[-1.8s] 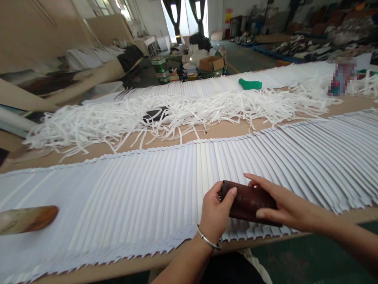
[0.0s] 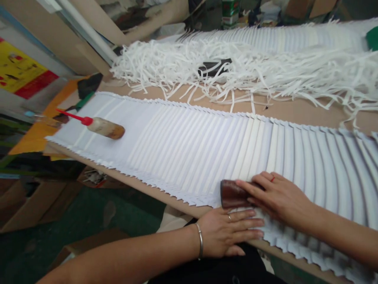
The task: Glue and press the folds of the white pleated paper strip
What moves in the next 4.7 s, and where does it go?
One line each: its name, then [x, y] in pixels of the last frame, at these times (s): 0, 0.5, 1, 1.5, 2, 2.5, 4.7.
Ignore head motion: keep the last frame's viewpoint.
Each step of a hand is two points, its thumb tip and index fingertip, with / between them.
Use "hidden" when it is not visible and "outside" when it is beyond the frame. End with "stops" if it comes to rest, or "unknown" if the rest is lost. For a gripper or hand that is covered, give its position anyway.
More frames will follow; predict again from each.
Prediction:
dark brown pressing block: [242, 194] [210, 160] [200, 123] [162, 117] [150, 110] [145, 108] hidden
left hand: [248, 259]/[262, 233] [220, 232]/[231, 212] [199, 228]/[207, 205] [175, 208]/[174, 187] [153, 185]/[134, 170] [144, 174]/[124, 164] unknown
right hand: [253, 192]/[239, 176] [229, 162]/[220, 145] [216, 129]/[214, 115] [186, 124]/[185, 112] [171, 113]/[174, 104] [162, 104]/[166, 98] unknown

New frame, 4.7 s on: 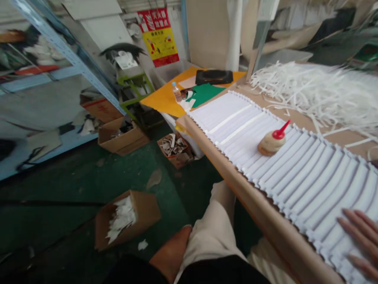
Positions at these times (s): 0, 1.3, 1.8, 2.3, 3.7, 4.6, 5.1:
glue bottle with red nozzle: [272, 142] [272, 142] [272, 142] [272, 142] [284, 172] outside outside

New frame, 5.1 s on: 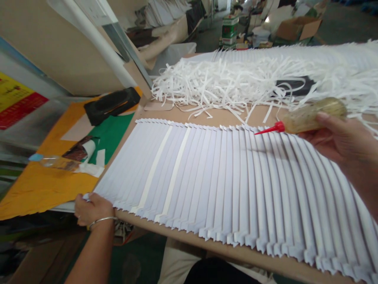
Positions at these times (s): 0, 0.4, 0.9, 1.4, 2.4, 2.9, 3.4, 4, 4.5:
glue bottle with red nozzle: [308, 118] [290, 115] [284, 115] [282, 116] [293, 153] [302, 192] [324, 167] [279, 117] [280, 130]
right hand: [311, 115]/[312, 110] [289, 115]/[296, 107] [283, 114]/[289, 108] [280, 114]/[285, 110] [294, 152]/[297, 141] [303, 199]/[306, 174] [314, 168]/[348, 146] [276, 116]/[285, 111] [277, 129]/[282, 121]

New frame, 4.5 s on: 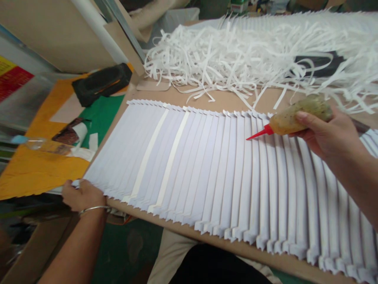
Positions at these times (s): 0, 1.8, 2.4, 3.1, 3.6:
glue bottle with red nozzle: [297, 118] [283, 102] [289, 128] [293, 194] hidden
left hand: [85, 182]/[69, 182] [86, 182]/[71, 181] [86, 183]/[70, 182] [85, 181]/[72, 181] [77, 179]/[68, 179]
right hand: [295, 116]/[302, 106] [279, 100]/[294, 95] [286, 127]/[293, 118] [292, 207]/[300, 174] unknown

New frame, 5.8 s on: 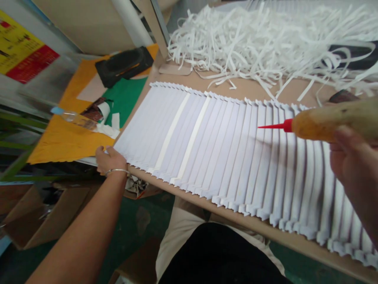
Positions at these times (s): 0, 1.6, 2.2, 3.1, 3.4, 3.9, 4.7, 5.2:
glue bottle with red nozzle: hidden hidden hidden [284, 94] [283, 119] [277, 163] [290, 85] [274, 89]

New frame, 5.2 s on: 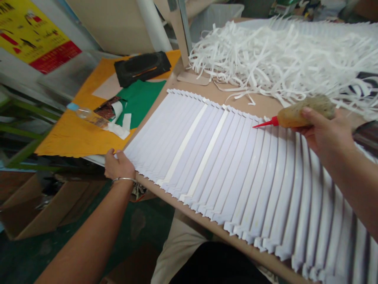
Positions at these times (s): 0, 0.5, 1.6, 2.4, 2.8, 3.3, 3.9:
glue bottle with red nozzle: [302, 114] [303, 147] [329, 151] [291, 110] [290, 141] [277, 190] [316, 126]
left hand: [119, 152]/[112, 150] [119, 152]/[112, 150] [111, 145]/[119, 150] stops
right hand: [299, 112]/[315, 105] [300, 148]/[316, 136] [313, 164]/[361, 140] [290, 108]/[304, 102] [287, 143]/[305, 134] [277, 199]/[291, 175] [306, 135]/[336, 115]

